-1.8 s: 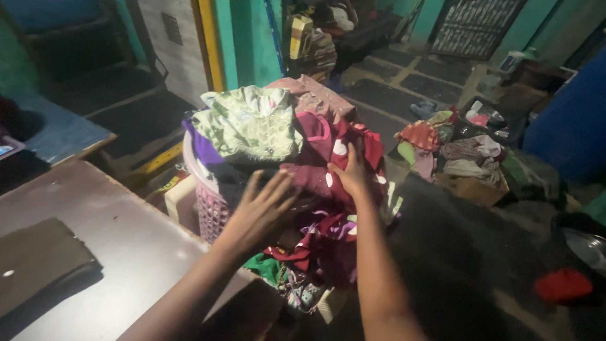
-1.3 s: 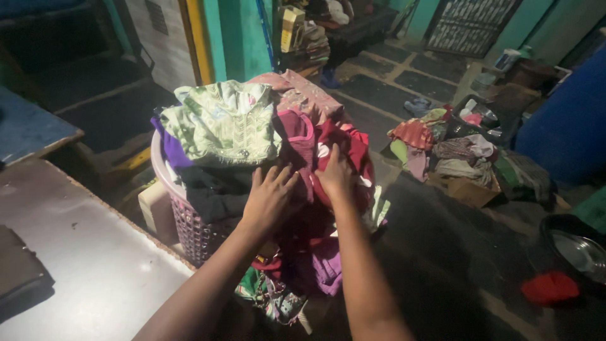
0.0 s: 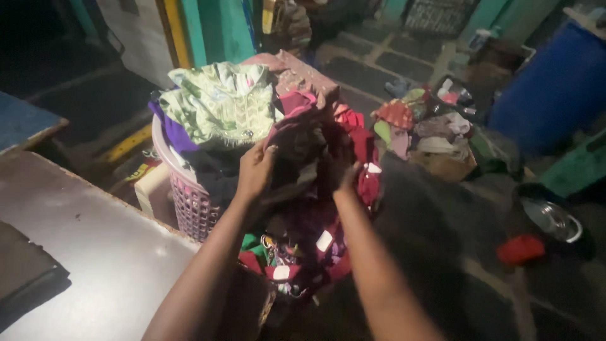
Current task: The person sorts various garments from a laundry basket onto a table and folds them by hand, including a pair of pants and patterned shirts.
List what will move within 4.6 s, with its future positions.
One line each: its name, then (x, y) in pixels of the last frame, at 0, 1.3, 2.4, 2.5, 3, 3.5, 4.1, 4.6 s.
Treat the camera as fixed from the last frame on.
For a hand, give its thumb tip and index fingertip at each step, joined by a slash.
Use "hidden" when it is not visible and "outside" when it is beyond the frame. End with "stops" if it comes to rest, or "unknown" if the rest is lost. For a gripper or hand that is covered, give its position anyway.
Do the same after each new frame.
maroon top with pink trim: (298, 137) (296, 136) (348, 157) (349, 157) (352, 157) (345, 155) (351, 147) (232, 216)
left hand: (274, 149)/(276, 139) (281, 159)/(284, 148) (253, 152)/(257, 145) (253, 152)/(257, 145) (256, 160)/(260, 151) (262, 182)/(263, 168) (274, 240)/(283, 223) (181, 200)/(233, 215)
right hand: (325, 159)/(333, 142) (302, 156)/(284, 137) (379, 156)/(369, 147) (370, 132)/(365, 123) (330, 157)/(334, 142) (330, 177)/(340, 147) (347, 166)/(351, 158) (240, 230)/(241, 227)

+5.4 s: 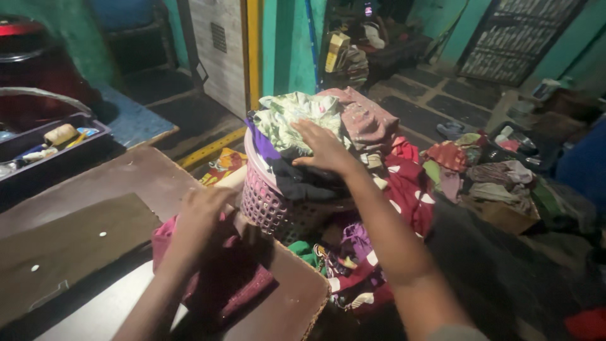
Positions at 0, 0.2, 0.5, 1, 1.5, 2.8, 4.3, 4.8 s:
maroon top with pink trim: (218, 270) (195, 251) (199, 269) stops
pale green leaf-print shirt: (295, 120) (299, 117) (297, 96) (274, 148) (251, 220) (254, 220) (256, 223) (258, 223)
dusty pink floral garment: (365, 118) (365, 118) (365, 118) (365, 118) (365, 118) (407, 119) (381, 151) (381, 151)
bright purple garment: (262, 144) (262, 144) (262, 144) (262, 144) (262, 144) (262, 144) (285, 121) (284, 124)
left hand: (227, 218)/(231, 193) (260, 232)/(263, 212) (256, 224)/(261, 211) (213, 199)/(242, 199) (226, 221)/(222, 201) (230, 224)/(224, 192) (229, 222)/(227, 203) (230, 223)/(229, 205)
right hand: (299, 162)/(296, 125) (307, 145)/(299, 129) (326, 124)/(320, 111) (296, 185)/(272, 164) (328, 135)/(334, 103) (410, 137)/(412, 129) (294, 154)/(284, 127) (294, 166)/(281, 125)

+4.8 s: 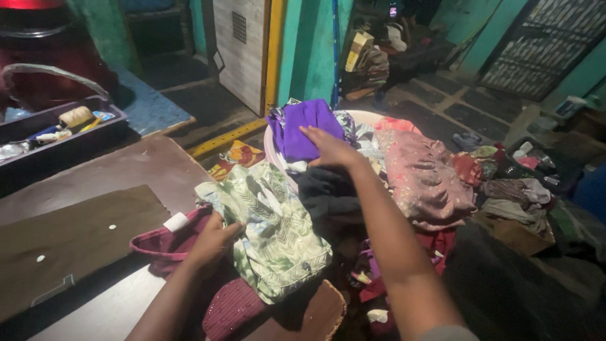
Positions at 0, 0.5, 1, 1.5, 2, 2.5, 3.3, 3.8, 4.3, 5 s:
pale green leaf-print shirt: (270, 227) (269, 229) (269, 229) (269, 232) (269, 228) (268, 227) (270, 229) (257, 228) (252, 221) (297, 109)
bright purple garment: (305, 128) (300, 126) (385, 78) (370, 115) (374, 127) stops
black garment: (329, 192) (329, 192) (329, 192) (329, 192) (329, 192) (367, 151) (305, 129) stops
left hand: (241, 225)/(241, 205) (241, 225)/(241, 205) (241, 225)/(241, 208) (239, 226)/(240, 210) (242, 225)/(242, 204) (241, 224)/(239, 197) (243, 225)/(240, 198) (240, 225)/(239, 199) (237, 220)/(233, 191) (232, 207)/(226, 190)
right hand: (309, 170)/(300, 127) (321, 139)/(307, 117) (415, 67)/(421, 47) (362, 142)/(362, 127) (351, 194)/(342, 156) (383, 153)/(381, 152) (309, 147)/(309, 134) (282, 286)/(264, 221) (301, 262)/(264, 239) (341, 66)/(337, 55)

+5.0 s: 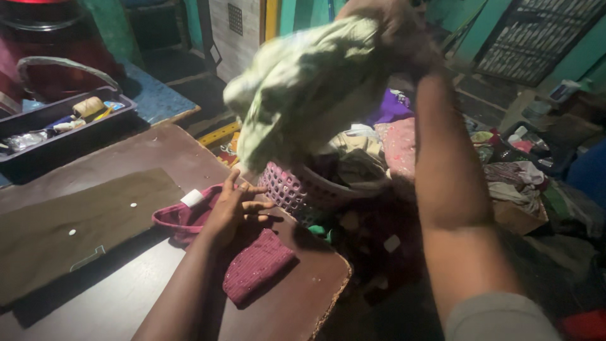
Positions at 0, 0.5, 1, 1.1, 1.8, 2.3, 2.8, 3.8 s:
pale green leaf-print shirt: (303, 87) (324, 144) (338, 147) (338, 147) (320, 147) (333, 153) (336, 151) (310, 143)
left hand: (244, 184)/(236, 170) (244, 184)/(238, 171) (248, 188)/(243, 172) (249, 189)/(243, 172) (251, 190)/(246, 173) (250, 193)/(247, 174) stops
right hand: (343, 46)/(338, 35) (384, 158)/(370, 161) (415, 151)/(388, 149) (415, 135)/(396, 129) (356, 152)/(363, 136) (305, 133)/(315, 117) (304, 144)/(306, 125) (288, 148)/(299, 116)

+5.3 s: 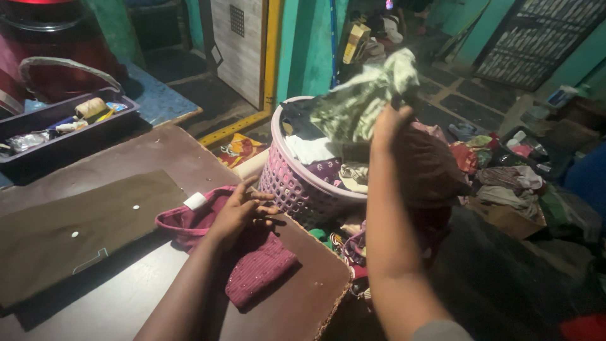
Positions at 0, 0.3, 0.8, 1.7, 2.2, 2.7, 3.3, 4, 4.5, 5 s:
maroon top with pink trim: (237, 248) (237, 248) (237, 248) (237, 248) (237, 248) (266, 227) (340, 168) (334, 118) stops
pale green leaf-print shirt: (365, 98) (317, 95) (307, 135) stops
left hand: (257, 201)/(256, 178) (256, 202)/(255, 179) (257, 204)/(260, 179) (259, 205)/(264, 180) (260, 201)/(261, 178) (240, 184)/(241, 164) (297, 210)/(303, 201) (279, 197)/(290, 196) (282, 200)/(293, 196) (292, 210)/(299, 201)
right hand: (394, 94)/(395, 104) (341, 102)/(340, 93) (314, 128)/(310, 114) (299, 140)/(297, 131) (280, 296)/(253, 248) (332, 225)/(298, 202) (387, 143)/(371, 127) (360, 135)/(356, 127) (317, 122)/(318, 107) (346, 242)/(340, 235)

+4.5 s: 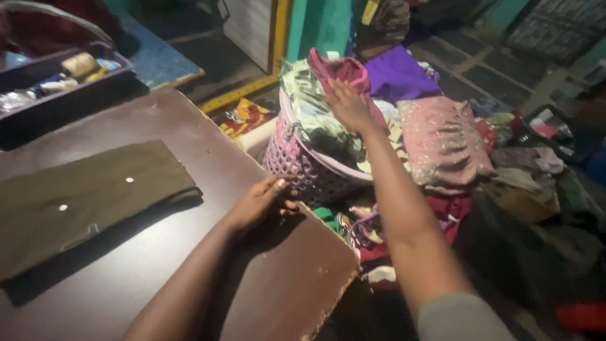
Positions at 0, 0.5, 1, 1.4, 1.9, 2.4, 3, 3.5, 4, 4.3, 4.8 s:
yellow top with dark trim: hidden hidden hidden hidden hidden hidden (333, 186) (331, 171) (288, 220) (428, 182) (437, 45)
left hand: (283, 183)/(296, 178) (294, 193)/(302, 183) (338, 215)/(337, 211) (346, 209)/(344, 203) (355, 209)/(352, 206) (350, 217)/(344, 216) (343, 154)/(339, 147) (286, 121)/(301, 117) (181, 196)/(199, 176) (228, 211)/(232, 190) (263, 227)/(257, 227)
right hand: (328, 94)/(331, 76) (350, 228)/(344, 219) (381, 207)/(381, 203) (383, 203)/(384, 202) (377, 206)/(380, 211) (379, 210)/(383, 217) (375, 218)/(367, 206) (332, 185)/(332, 162) (348, 201)/(344, 189) (451, 131)/(452, 110) (489, 27)/(492, 9)

